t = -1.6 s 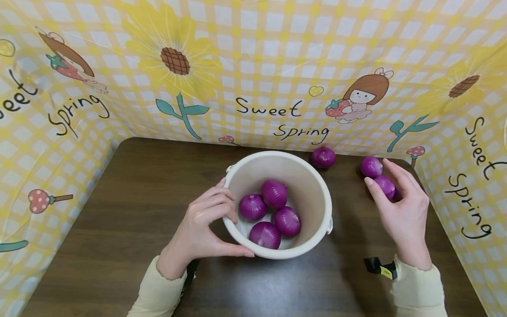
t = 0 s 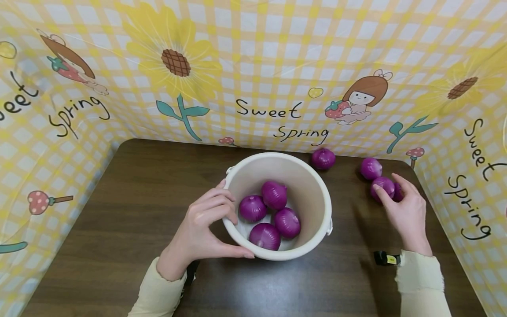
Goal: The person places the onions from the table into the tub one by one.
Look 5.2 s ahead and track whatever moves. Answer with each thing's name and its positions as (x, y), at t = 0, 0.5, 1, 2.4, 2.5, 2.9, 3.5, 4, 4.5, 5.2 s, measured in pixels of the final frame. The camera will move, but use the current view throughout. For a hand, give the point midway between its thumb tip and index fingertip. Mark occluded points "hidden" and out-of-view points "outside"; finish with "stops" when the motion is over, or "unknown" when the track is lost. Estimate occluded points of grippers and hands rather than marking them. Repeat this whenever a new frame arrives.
purple onion: (383, 189) (383, 189) (383, 189) (382, 191) (382, 191) (382, 191) (382, 189) (380, 186) (375, 183) (370, 179)
right hand: (374, 179) (372, 183) (371, 185) (367, 184) (368, 183) (369, 183) (369, 182) (367, 180) (362, 177) (359, 174)

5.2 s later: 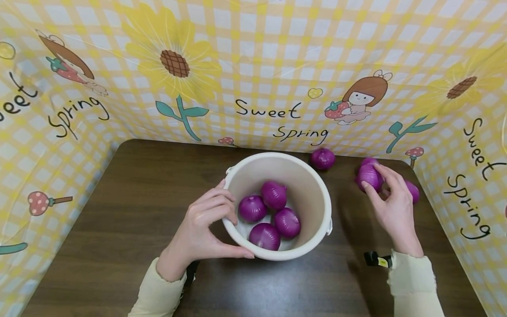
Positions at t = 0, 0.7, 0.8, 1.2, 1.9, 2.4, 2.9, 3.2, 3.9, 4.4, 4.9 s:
purple onion: (370, 179) (367, 177) (366, 177) (363, 176) (358, 177) (357, 177) (353, 176) (351, 177) (347, 176) (340, 177) (335, 177)
right hand: (358, 174) (355, 173) (354, 173) (352, 173) (347, 175) (346, 175) (342, 175) (341, 177) (337, 179) (331, 180) (326, 181)

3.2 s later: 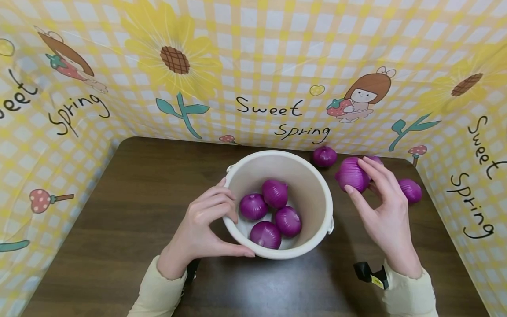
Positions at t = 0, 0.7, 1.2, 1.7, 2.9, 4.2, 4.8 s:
purple onion: (353, 175) (349, 174) (342, 176) (337, 176) (332, 179) (316, 187) (308, 189)
right hand: (342, 175) (339, 177) (332, 179) (328, 180) (323, 180) (307, 188) (299, 192)

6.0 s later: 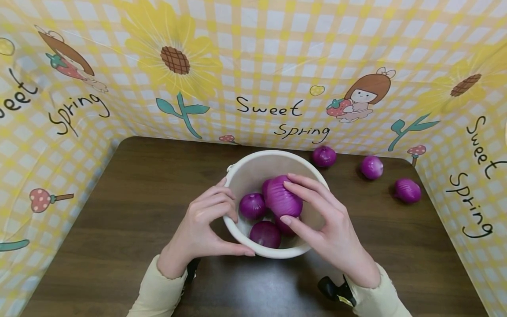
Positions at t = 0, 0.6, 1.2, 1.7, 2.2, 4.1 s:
purple onion: (284, 197) (277, 200) (249, 220) stops
right hand: (275, 200) (267, 204) (264, 203) (270, 202) (278, 198) (321, 185)

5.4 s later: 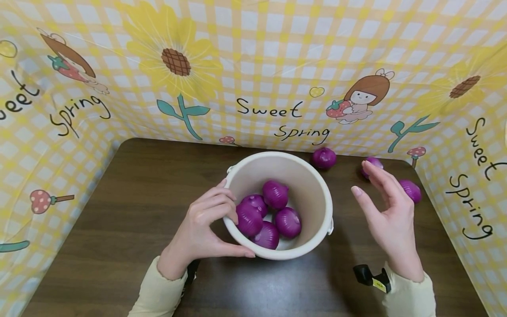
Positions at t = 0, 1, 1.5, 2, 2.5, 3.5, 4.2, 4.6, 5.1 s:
right hand: (350, 177) (384, 166) (392, 163) (403, 156) (410, 157) (401, 180) (396, 185) stops

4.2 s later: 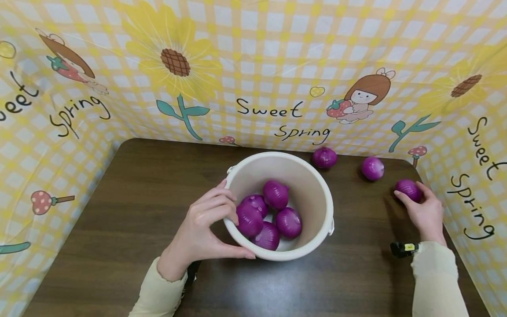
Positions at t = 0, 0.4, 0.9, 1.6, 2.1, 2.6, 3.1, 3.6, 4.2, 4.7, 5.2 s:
purple onion: (409, 192) (409, 193) (409, 192) (410, 194) (409, 195) (409, 193) (406, 190) (402, 184) (398, 179) (394, 176) (391, 176)
right hand: (397, 185) (398, 185) (399, 185) (399, 187) (399, 187) (398, 185) (396, 183) (391, 178) (386, 175) (383, 173) (378, 172)

